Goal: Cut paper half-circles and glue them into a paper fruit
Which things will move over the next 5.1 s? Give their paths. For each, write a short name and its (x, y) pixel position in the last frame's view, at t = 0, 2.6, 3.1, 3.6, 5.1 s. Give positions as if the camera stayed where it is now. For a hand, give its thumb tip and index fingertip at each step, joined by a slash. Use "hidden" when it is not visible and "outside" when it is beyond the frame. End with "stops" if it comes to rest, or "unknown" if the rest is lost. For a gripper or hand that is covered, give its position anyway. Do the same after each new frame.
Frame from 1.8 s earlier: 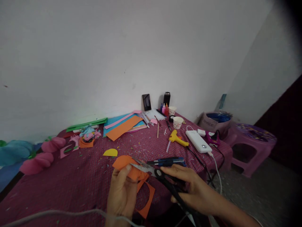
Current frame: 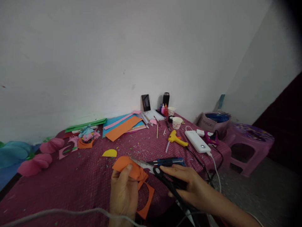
black-handled scissors: (161, 174) (147, 140) stops
stack of orange paper half-circles: (127, 166) (83, 153) (89, 156) (110, 162) (115, 158)
bunch of orange paper offcuts: (143, 179) (131, 183) (132, 144) stops
left hand: (133, 163)/(126, 162) (82, 151)/(81, 148) (93, 153)/(92, 150) (106, 151)/(113, 155) (117, 148)/(120, 155)
right hand: (169, 193)/(158, 168) (138, 178)/(135, 182) (135, 144)/(133, 147) (121, 157)/(116, 148) (121, 154)/(122, 153)

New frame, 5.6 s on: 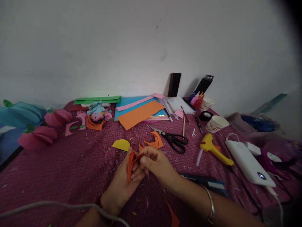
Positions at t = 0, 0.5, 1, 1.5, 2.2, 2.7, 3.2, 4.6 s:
stack of orange paper half-circles: (131, 164) (133, 165) (132, 165) (134, 166) (132, 167) (134, 170) stops
right hand: (139, 159)/(139, 160) (135, 159)/(140, 159) (135, 161)/(138, 160) (135, 162)/(140, 162) (137, 167)/(137, 163) (142, 162)/(142, 168) (137, 174)/(135, 159) (140, 170)/(139, 170)

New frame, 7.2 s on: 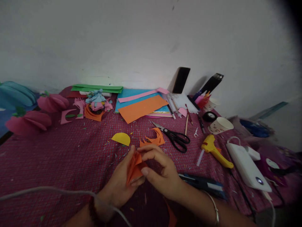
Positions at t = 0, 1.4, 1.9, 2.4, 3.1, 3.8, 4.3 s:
right hand: (142, 170)/(140, 164) (142, 167)/(145, 174) (144, 174)/(135, 151) (145, 175)/(135, 157) (145, 162)/(150, 166) (141, 177)/(133, 151) (143, 175)/(134, 153)

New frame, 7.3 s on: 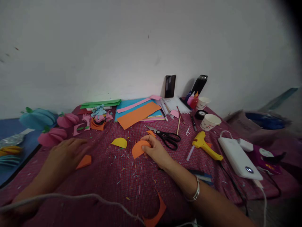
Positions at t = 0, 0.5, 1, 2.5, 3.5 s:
folded orange paper half-circle: (140, 149) (142, 144) (142, 148) (87, 178) (127, 159)
curved orange paper scrap: (159, 212) (159, 212) (159, 212) (159, 212) (151, 166)
right hand: (142, 147)/(142, 141) (146, 143)/(146, 137) (145, 150)/(143, 139) (136, 157)/(133, 151) (151, 161)/(143, 153)

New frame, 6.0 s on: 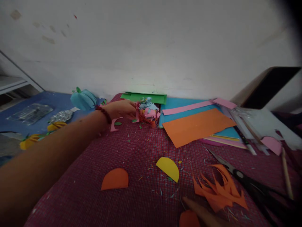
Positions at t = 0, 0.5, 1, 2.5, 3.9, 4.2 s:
small green paper leaf: (118, 124) (127, 125) (139, 127) (188, 220) outside outside
left hand: (140, 107)/(140, 105) (127, 125)/(125, 124) (140, 121)/(136, 125) (189, 218)/(192, 212) outside outside

